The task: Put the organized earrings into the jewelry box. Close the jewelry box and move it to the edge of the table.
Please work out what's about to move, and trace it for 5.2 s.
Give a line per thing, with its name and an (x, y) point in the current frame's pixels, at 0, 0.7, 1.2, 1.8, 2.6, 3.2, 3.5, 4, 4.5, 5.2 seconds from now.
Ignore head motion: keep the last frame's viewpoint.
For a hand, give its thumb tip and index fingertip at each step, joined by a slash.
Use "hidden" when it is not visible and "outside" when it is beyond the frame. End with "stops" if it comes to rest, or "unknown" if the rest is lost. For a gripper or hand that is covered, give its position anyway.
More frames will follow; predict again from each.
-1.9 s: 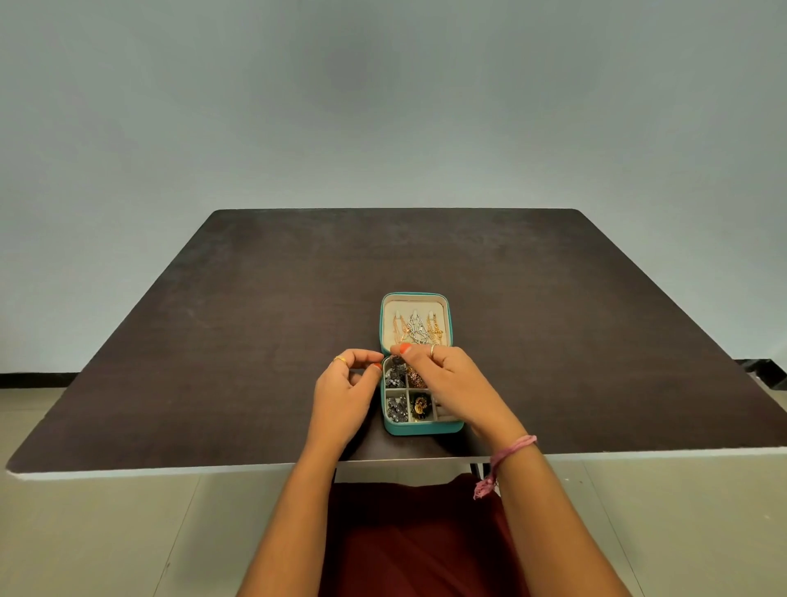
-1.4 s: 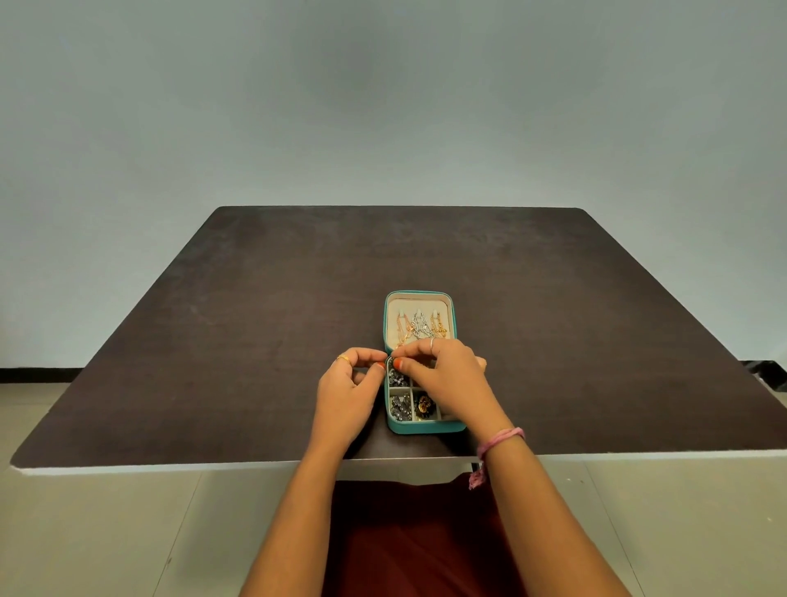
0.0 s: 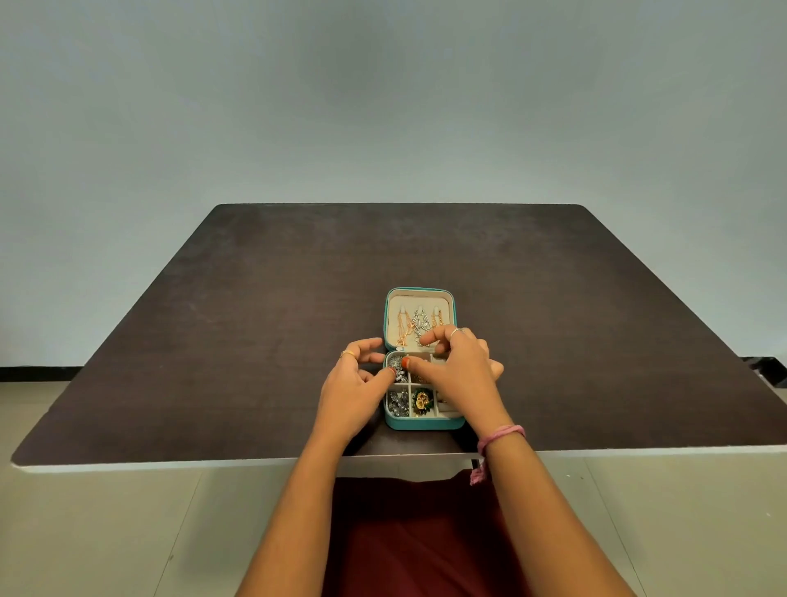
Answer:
left hand: (395, 363)/(383, 336) (339, 338)/(348, 324) (366, 317)/(387, 311) (370, 308)/(390, 297) (384, 306)/(385, 298) (388, 315)/(388, 302) (388, 327)/(387, 312) (387, 339)/(389, 315) (384, 340)/(421, 324) (368, 340)/(392, 328)
right hand: (403, 354)/(421, 341) (494, 315)/(487, 304) (465, 309)/(443, 314) (483, 301)/(458, 298) (477, 304)/(461, 293) (470, 312)/(458, 303) (469, 315)/(451, 312) (464, 333)/(450, 322) (432, 405)/(441, 315) (430, 402)/(441, 318)

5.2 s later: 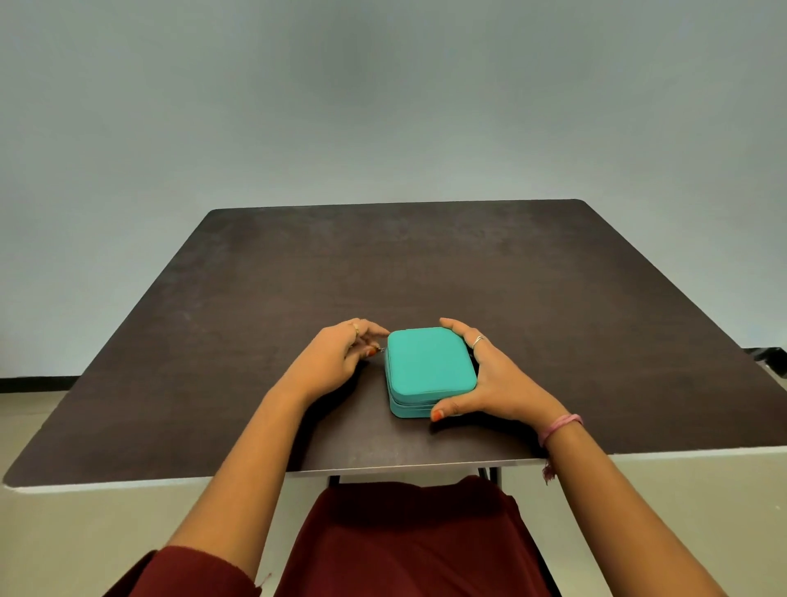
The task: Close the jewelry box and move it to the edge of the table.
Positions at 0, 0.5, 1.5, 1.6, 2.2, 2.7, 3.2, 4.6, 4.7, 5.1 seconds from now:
teal zippered jewelry box: (430, 372) (428, 370) (428, 370) (428, 368) (431, 368) (431, 369) (431, 369) (259, 316) (236, 306) (186, 291)
left hand: (364, 346)/(388, 333) (386, 418)/(391, 404) (411, 363)/(386, 331) (410, 362)/(385, 331) (412, 363)/(386, 332) (411, 364)/(389, 331) (411, 363)/(389, 330) (217, 320)/(236, 307) (193, 310)/(214, 297) (141, 295)/(160, 286)
right hand: (429, 409)/(438, 322) (424, 413)/(437, 321) (413, 417)/(425, 411) (415, 417)/(422, 413) (481, 403)/(482, 401) (479, 354)/(480, 355) (453, 331)/(444, 330) (312, 333)/(300, 301) (289, 324)/(279, 294) (234, 313)/(227, 284)

